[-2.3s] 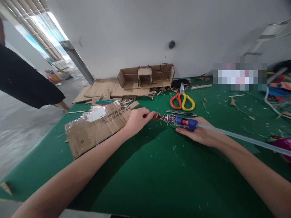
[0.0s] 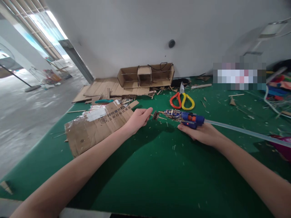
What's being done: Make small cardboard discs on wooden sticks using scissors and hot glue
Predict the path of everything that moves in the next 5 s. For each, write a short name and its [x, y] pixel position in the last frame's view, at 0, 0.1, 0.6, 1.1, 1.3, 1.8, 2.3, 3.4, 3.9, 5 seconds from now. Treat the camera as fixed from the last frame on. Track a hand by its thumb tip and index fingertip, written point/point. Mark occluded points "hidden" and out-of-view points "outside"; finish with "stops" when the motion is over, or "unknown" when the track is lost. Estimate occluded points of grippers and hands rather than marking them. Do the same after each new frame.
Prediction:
blue hot glue gun: [186, 117] [185, 119] [180, 124] [181, 122] [182, 120] [183, 118] [184, 119] [185, 120] [183, 122] [186, 116]
right hand: [177, 126]/[178, 128] [177, 127]/[179, 129] [175, 131]/[183, 134] [176, 130]/[184, 133] [176, 128]/[178, 130] [176, 126]/[174, 121] [176, 127]/[174, 125] [177, 127]/[179, 130] [176, 130]/[181, 134] [178, 126]/[183, 131]

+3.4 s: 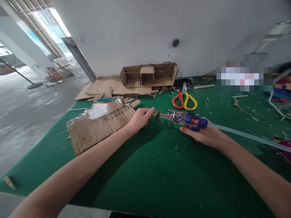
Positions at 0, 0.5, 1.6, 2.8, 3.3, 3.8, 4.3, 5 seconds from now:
blue hot glue gun: [188, 120] [186, 122] [188, 116] [192, 115] [189, 117] [188, 119] stops
right hand: [179, 127]/[181, 130] [179, 130]/[183, 134] [180, 126]/[185, 131] [180, 122]/[179, 123] [180, 123]/[182, 126] stops

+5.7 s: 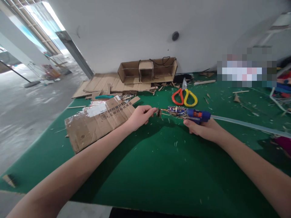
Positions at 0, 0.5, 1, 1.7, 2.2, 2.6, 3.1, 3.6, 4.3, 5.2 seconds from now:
right hand: [180, 122]/[182, 124] [182, 124]/[184, 126] [181, 124]/[183, 126] [181, 127]/[187, 129] [180, 126]/[189, 132] [181, 125]/[189, 130] [180, 125]/[187, 129] [178, 126]/[184, 129] [179, 123]/[184, 125] unknown

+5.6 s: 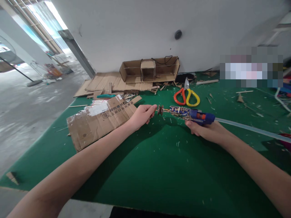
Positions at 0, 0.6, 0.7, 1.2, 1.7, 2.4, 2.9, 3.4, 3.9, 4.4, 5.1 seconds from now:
blue hot glue gun: [194, 115] [193, 115] [193, 115] [192, 115] [192, 116] [189, 120] [190, 119] [189, 119] [192, 116] stops
right hand: [183, 122]/[191, 130] [182, 122]/[191, 130] [183, 123]/[191, 131] [181, 124]/[189, 129] [182, 125]/[191, 131] [180, 128]/[191, 132] [180, 126]/[190, 130] [179, 128]/[188, 130] [181, 123]/[189, 129] stops

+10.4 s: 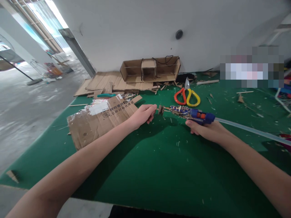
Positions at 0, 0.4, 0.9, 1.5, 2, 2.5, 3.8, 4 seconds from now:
left hand: [157, 106]/[152, 115] [156, 105]/[151, 115] [155, 104]/[151, 115] [155, 103]/[150, 115] [156, 103]/[149, 117] [154, 102]/[150, 117] [154, 103]/[145, 116] [154, 103]/[145, 116]

